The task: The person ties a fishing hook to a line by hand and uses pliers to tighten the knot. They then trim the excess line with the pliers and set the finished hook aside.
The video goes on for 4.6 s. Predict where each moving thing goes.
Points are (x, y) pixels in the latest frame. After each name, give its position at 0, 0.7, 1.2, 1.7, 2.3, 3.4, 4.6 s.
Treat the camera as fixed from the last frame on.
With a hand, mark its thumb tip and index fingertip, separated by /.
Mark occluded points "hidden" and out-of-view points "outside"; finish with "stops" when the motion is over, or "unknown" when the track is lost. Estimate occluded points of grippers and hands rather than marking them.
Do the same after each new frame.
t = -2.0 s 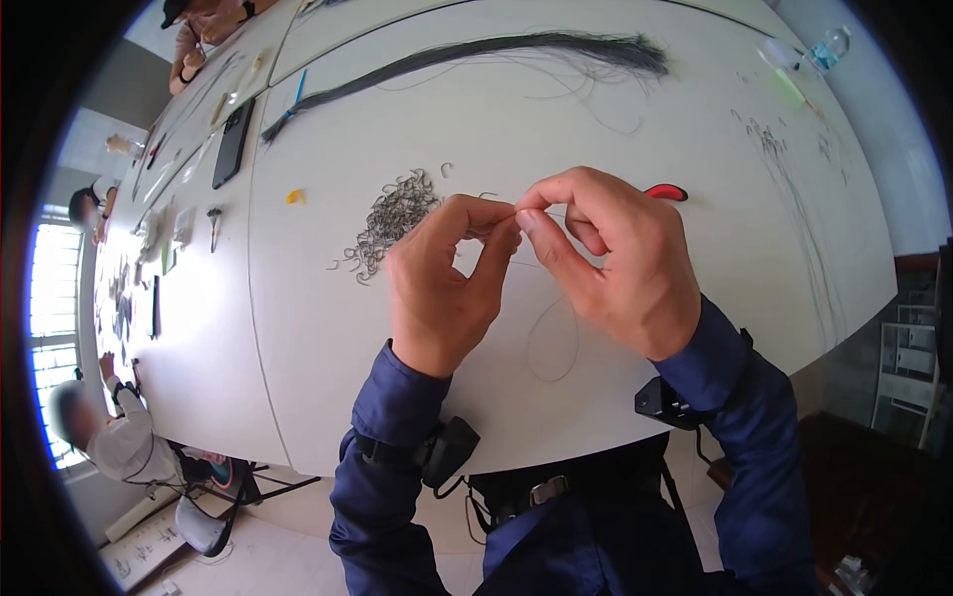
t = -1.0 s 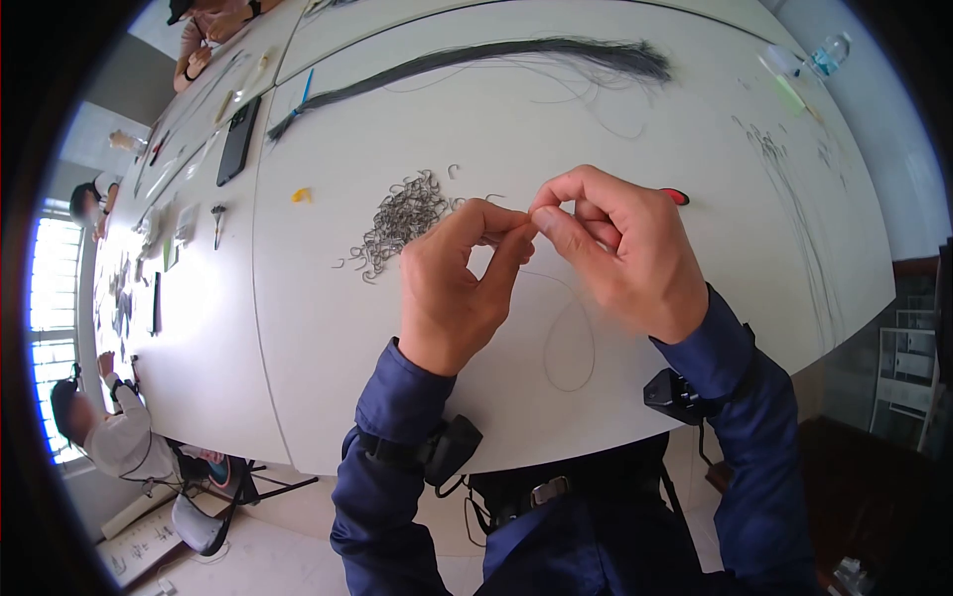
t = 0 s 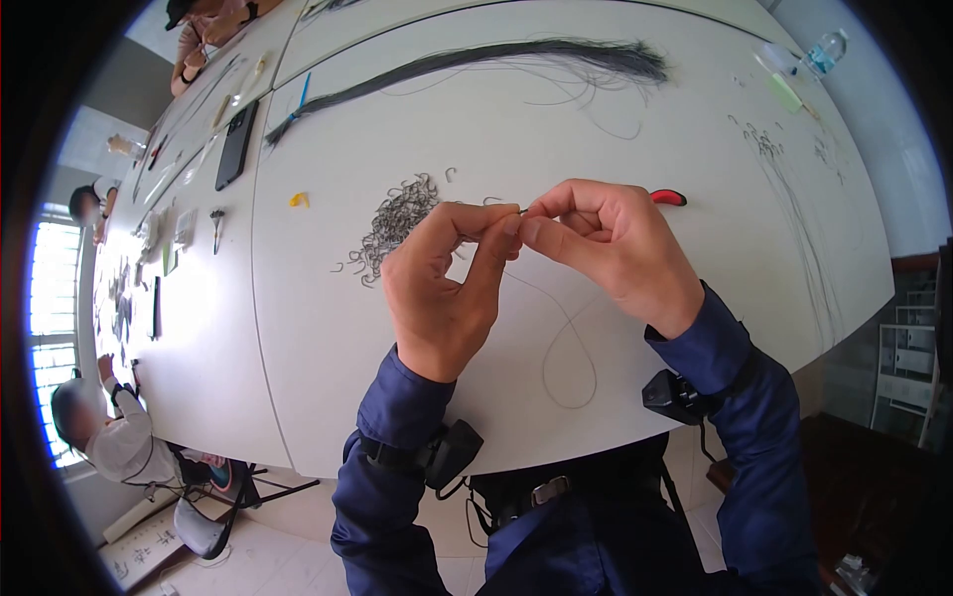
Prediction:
small metal fishing hook: (521, 210) (534, 222) (539, 225) (527, 213) (519, 213) (533, 225) (541, 231)
thin strand of fishing line: (570, 407) (583, 383) (596, 404) (591, 400) (590, 398) (612, 383) (638, 371)
left hand: (508, 227)/(504, 218) (520, 236)/(518, 232) (524, 243)/(520, 234) (508, 230)/(508, 218) (507, 225)/(499, 221) (514, 234)/(515, 227) (526, 243)/(524, 241)
right hand: (528, 228)/(527, 232) (546, 218)/(553, 215) (536, 227)/(527, 227) (539, 214)/(537, 228) (532, 227)/(533, 237) (546, 216)/(557, 213) (553, 220)/(558, 221)

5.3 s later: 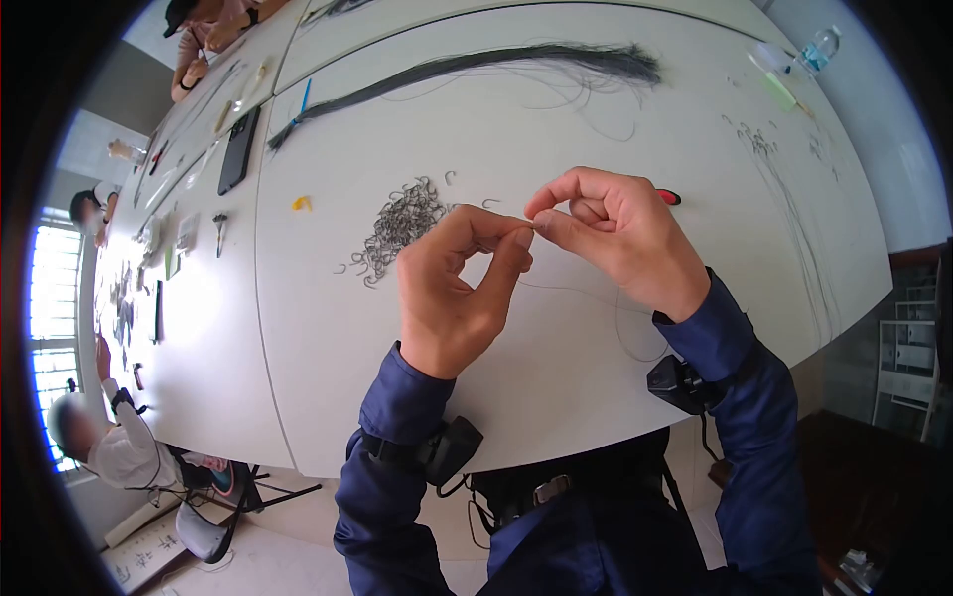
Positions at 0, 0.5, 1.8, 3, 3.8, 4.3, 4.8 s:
red and black pliers: (667, 197) (667, 197) (667, 197) (532, 250) (528, 249) (531, 250) (684, 160)
small metal fishing hook: (533, 225) (519, 214) (449, 178) (485, 191) (485, 191) (487, 193) (492, 198)
thin strand of fishing line: (639, 359) (630, 359) (512, 218) (523, 266) (523, 267) (523, 266) (572, 150)
left hand: (521, 237)/(517, 238) (507, 228)/(502, 224) (431, 189)/(450, 197) (466, 193)/(488, 202) (459, 197)/(488, 205) (467, 195)/(492, 206) (480, 199)/(494, 213)
right hand: (543, 221)/(542, 220) (535, 221)/(534, 224) (539, 248)/(564, 260) (539, 248)/(561, 237) (539, 245)/(563, 243) (539, 247)/(561, 243) (689, 169)/(687, 186)

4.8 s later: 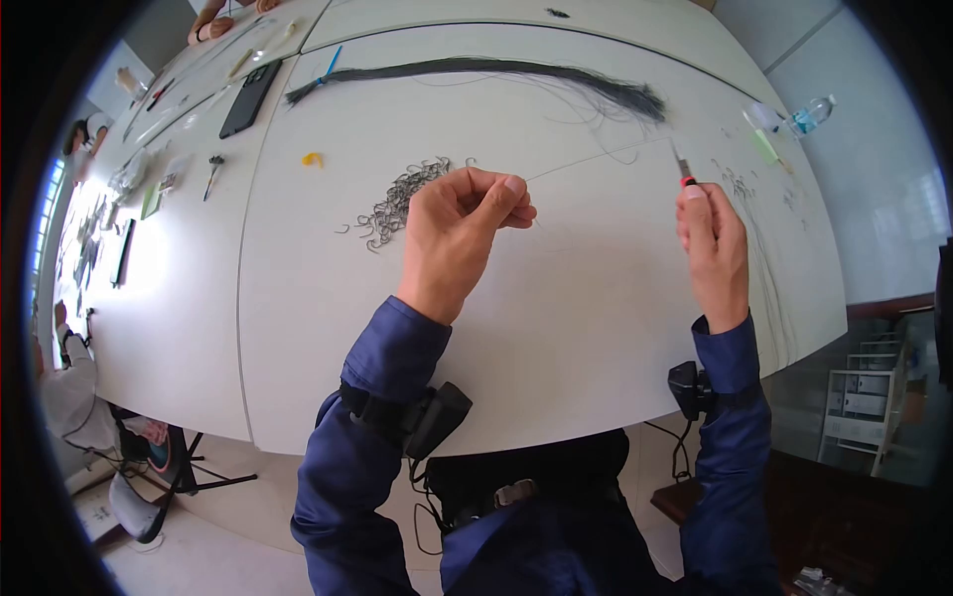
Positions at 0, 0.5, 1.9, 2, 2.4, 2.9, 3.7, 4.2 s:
red and black pliers: (688, 182) (818, 235) (571, 171) stops
small metal fishing hook: (526, 180) (531, 191) (541, 197) stops
thin strand of fishing line: (599, 156) (662, 178) (680, 182) stops
left hand: (518, 178)/(521, 195) (527, 186)/(526, 202) (518, 189)/(536, 195) (521, 190)/(536, 198) (539, 200)/(538, 200) (541, 207)/(537, 204) (537, 206)/(537, 200) (534, 202)/(531, 202)
right hand: (689, 191)/(683, 207) (826, 218)/(812, 229) (552, 192)/(550, 183) (554, 193)/(551, 186) (561, 194)/(555, 187) (561, 195)/(547, 193) (558, 200)/(548, 190) (566, 190)/(557, 188)

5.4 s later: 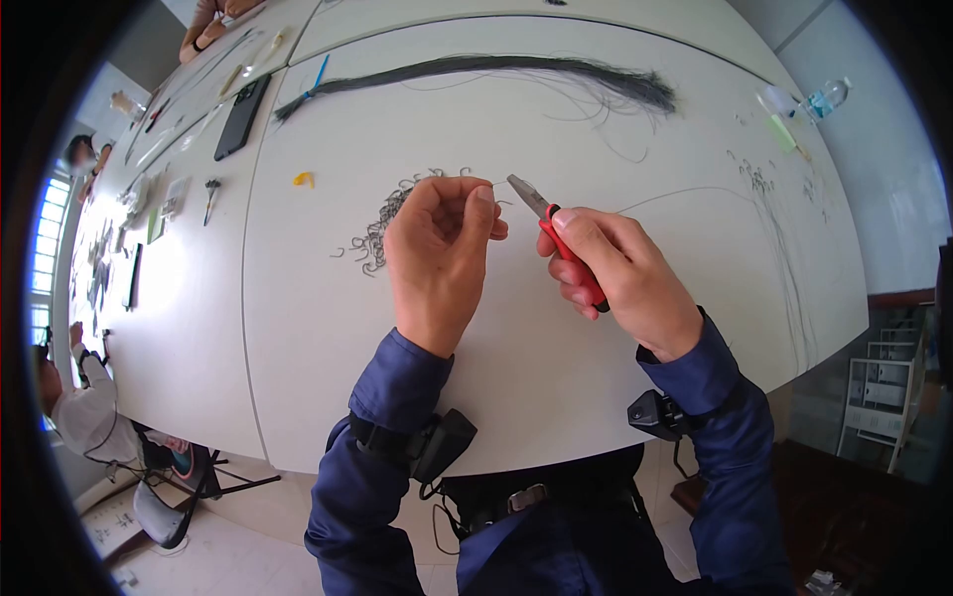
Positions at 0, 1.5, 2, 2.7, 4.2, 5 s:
red and black pliers: (560, 235) (570, 200) (577, 193) (580, 189) (551, 230) (550, 229)
small metal fishing hook: (493, 185) (552, 219) (551, 214) (546, 217) (492, 196) (493, 198)
left hand: (486, 190)/(485, 193) (544, 220)/(542, 220) (539, 215)/(541, 219) (527, 215)/(540, 214) (483, 204)/(477, 202) (481, 203)/(474, 205)
right hand: (565, 209)/(552, 263) (562, 218)/(558, 230) (567, 214)/(564, 229) (565, 218)/(561, 207) (547, 234)/(549, 252) (544, 237)/(555, 251)

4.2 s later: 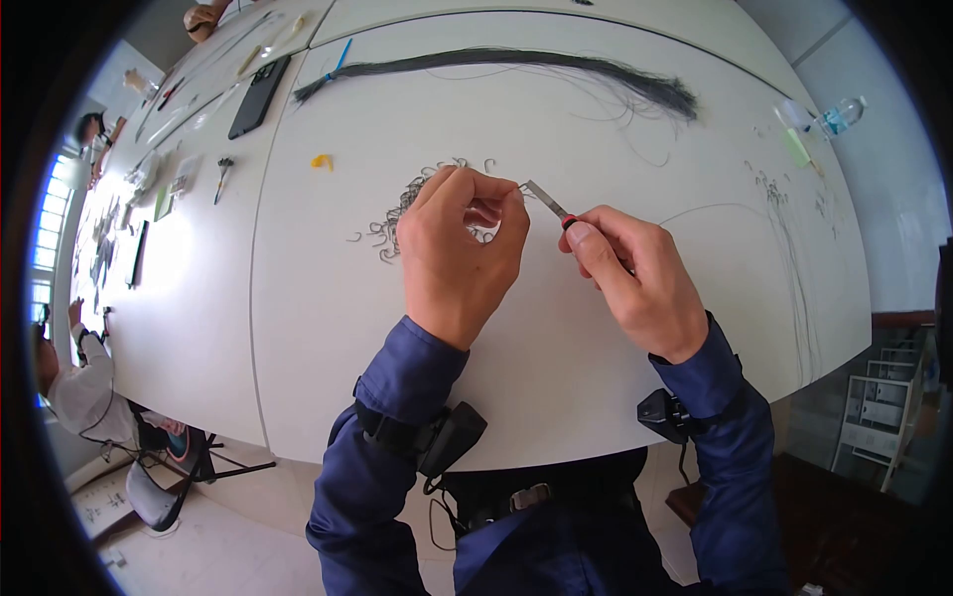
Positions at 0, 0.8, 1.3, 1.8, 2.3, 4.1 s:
red and black pliers: (575, 226) (574, 226) (573, 229) (578, 275) (582, 316) (582, 316)
small metal fishing hook: (523, 188) (522, 190) (524, 193) (504, 169) (539, 180) hidden
thin strand of fishing line: (707, 206) (709, 205) (709, 206) (712, 207) (741, 213) (747, 265)
left hand: (512, 195)/(507, 193) (511, 194)/(503, 196) (513, 200)/(507, 200) (498, 175)/(502, 182) (521, 193)/(537, 197) unknown
right hand: (577, 229)/(575, 248) (573, 232)/(581, 247) (573, 238)/(580, 252) (580, 299)/(586, 271) (578, 268)/(586, 236) (897, 315)/(886, 318)

